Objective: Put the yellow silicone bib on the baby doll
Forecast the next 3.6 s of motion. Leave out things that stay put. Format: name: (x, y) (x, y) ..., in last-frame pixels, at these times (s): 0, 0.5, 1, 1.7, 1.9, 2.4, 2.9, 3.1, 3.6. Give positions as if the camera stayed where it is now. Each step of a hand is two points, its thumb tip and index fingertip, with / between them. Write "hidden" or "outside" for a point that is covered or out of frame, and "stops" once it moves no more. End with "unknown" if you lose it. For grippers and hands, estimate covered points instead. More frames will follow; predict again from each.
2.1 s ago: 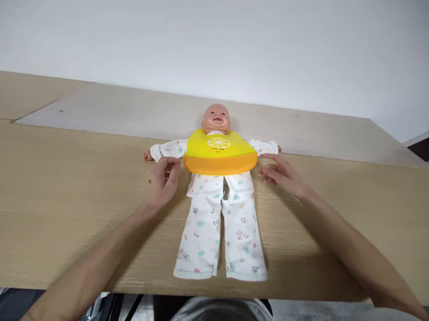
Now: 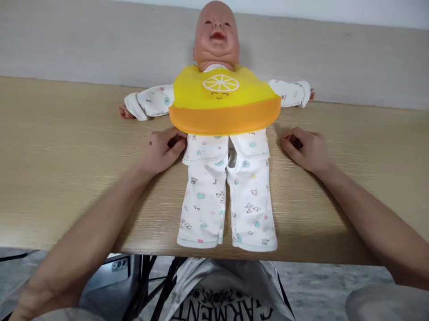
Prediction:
left hand: (182, 142)/(188, 140) (183, 146)/(187, 146) (181, 141)/(187, 139) (164, 127)/(160, 121) (157, 118)/(147, 108) (149, 110)/(146, 104) (168, 110)/(169, 110) (175, 123)/(173, 129) (187, 137)/(181, 147)
right hand: (282, 140)/(282, 141) (280, 139)/(283, 142) (283, 141)/(283, 142) (283, 140)/(283, 142) (284, 139)/(284, 140) (290, 129)/(296, 130) (278, 98)/(291, 80) (280, 107)/(296, 89) (266, 140)/(268, 141)

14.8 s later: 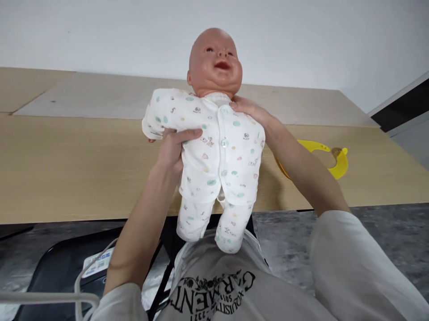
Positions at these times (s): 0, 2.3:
baby doll in white pajamas: (221, 156) (209, 138)
left hand: (207, 133)/(197, 119) (200, 122)/(189, 120)
right hand: (225, 103)/(218, 100) (210, 106)/(209, 105)

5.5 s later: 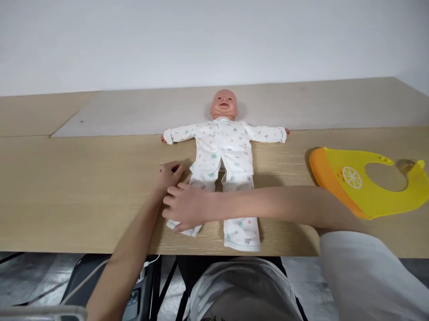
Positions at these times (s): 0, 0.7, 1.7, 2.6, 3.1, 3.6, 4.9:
left hand: (185, 167)/(181, 175) (179, 168)/(175, 176) (193, 183)/(193, 186) unknown
right hand: (171, 230)/(170, 214) (204, 251)/(202, 245) (249, 170)/(246, 170) (251, 156)/(248, 149) (239, 140)/(240, 133) (246, 154)/(243, 147) (400, 196)/(413, 207)

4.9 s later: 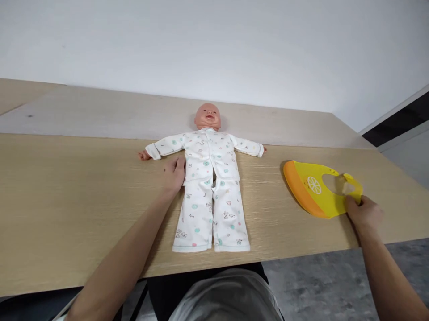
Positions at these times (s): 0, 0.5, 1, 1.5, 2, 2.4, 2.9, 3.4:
yellow silicone bib: (318, 188) (324, 160) (233, 130) (208, 128) (202, 144) (204, 149) (204, 152) (205, 152)
left hand: (182, 159)/(183, 168) (191, 137)/(191, 145) (176, 92)/(207, 110) (121, 77)/(187, 89) (185, 128)/(191, 119) (188, 124)/(194, 127) (191, 112)/(197, 127) (181, 103)/(197, 115)
right hand: (346, 199)/(355, 207) (363, 111)/(355, 110) (259, 39)/(255, 38) (236, 78)/(232, 78) (227, 118)/(226, 120) (222, 127)/(224, 129) (217, 118)/(215, 122) (216, 116)/(210, 118)

